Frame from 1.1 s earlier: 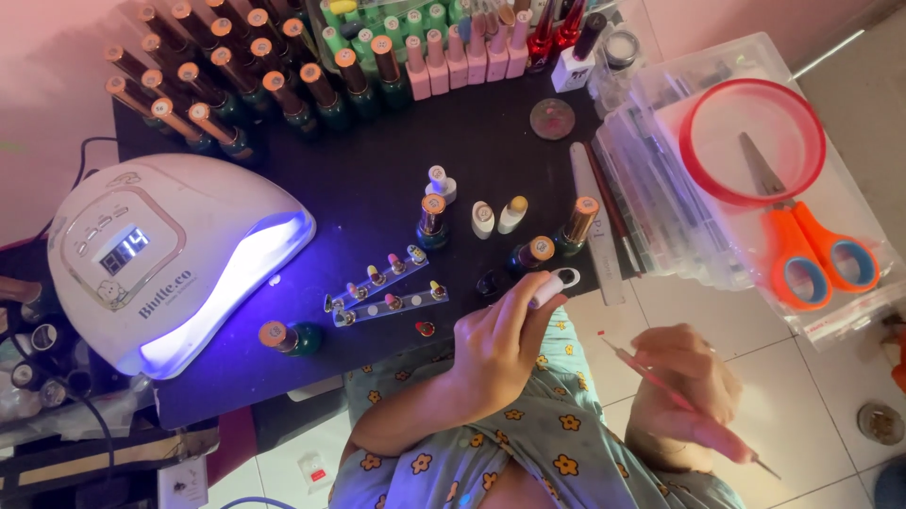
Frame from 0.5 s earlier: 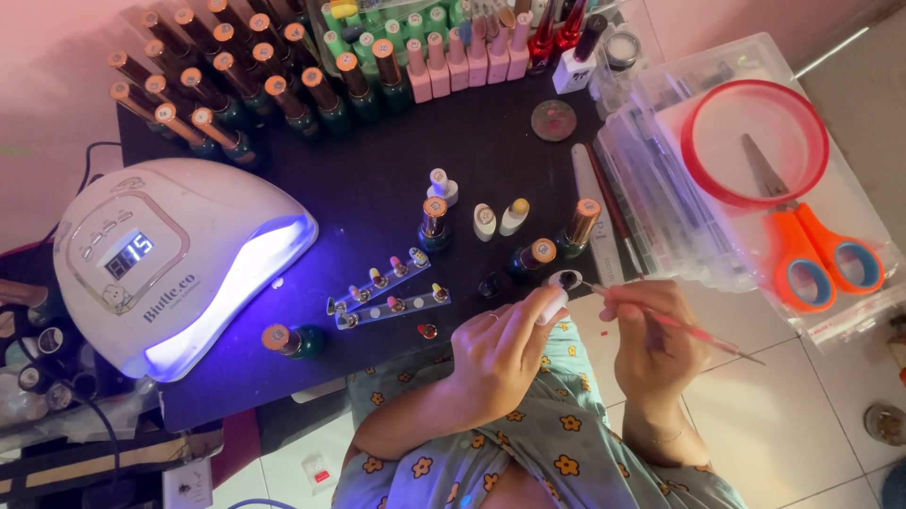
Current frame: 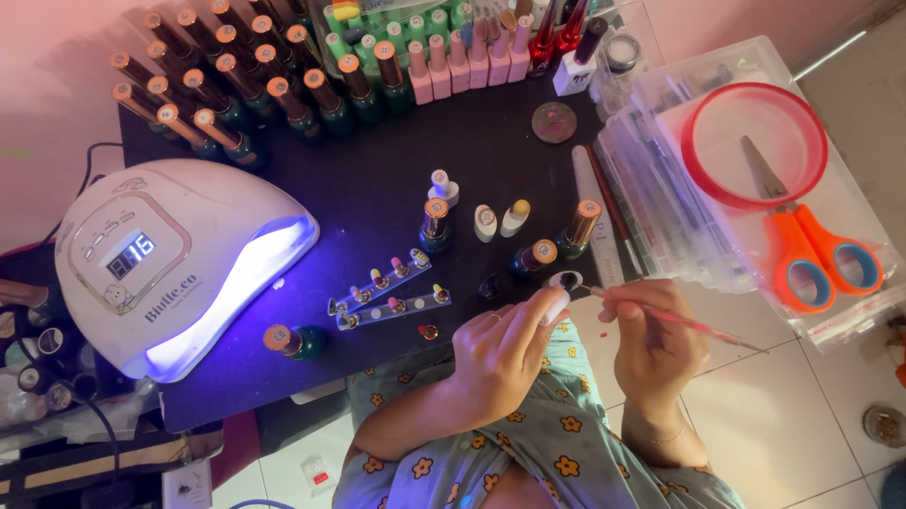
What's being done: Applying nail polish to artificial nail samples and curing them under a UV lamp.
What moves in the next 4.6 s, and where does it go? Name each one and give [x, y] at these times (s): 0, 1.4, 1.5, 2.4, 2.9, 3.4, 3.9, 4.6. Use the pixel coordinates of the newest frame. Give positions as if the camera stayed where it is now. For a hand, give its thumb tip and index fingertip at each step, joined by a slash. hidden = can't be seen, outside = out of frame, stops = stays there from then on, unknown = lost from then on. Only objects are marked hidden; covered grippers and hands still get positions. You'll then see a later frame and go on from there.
pink nail art dotting tool: [677, 320] [717, 359] [719, 365] [732, 379] [717, 407] [559, 406] [522, 387] [520, 395]
red artificial nail on a small stand: [428, 332] [428, 332] [428, 332] [428, 332] [428, 332] [417, 359] [420, 365] [426, 366]
left hand: [561, 307]/[557, 291] [564, 295]/[567, 272] [564, 297]/[568, 263] [573, 281]/[571, 244] [451, 368]/[415, 380] [425, 363]/[415, 350] [426, 366]/[421, 354] [430, 367]/[430, 356]
right hand: [623, 298]/[616, 295] [670, 333]/[657, 326] [682, 346]/[664, 334] [700, 361]/[683, 346] [669, 366]/[682, 371] [499, 400]/[502, 390] [477, 388]/[477, 371] [477, 393]/[479, 378]

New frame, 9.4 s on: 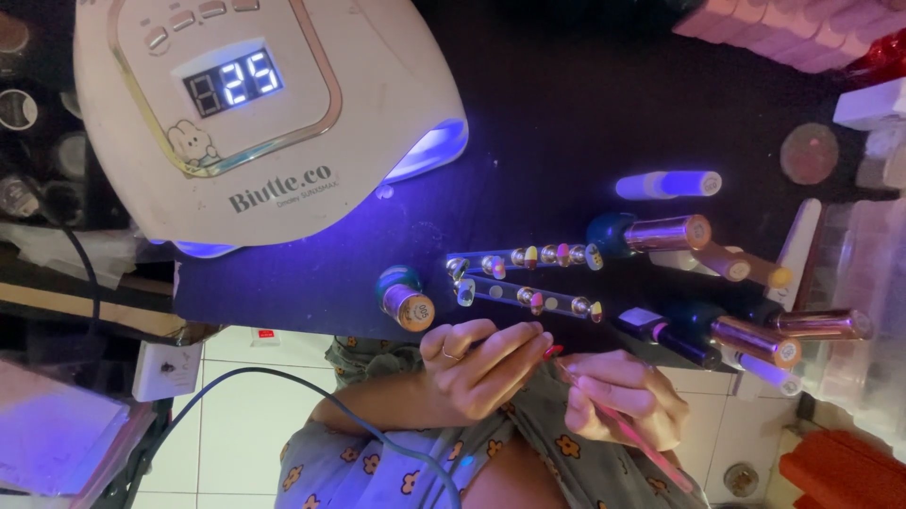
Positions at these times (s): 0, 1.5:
pink nail art dotting tool: [633, 434] [656, 439]
right hand: [566, 388]/[588, 382] [594, 404]/[617, 399]

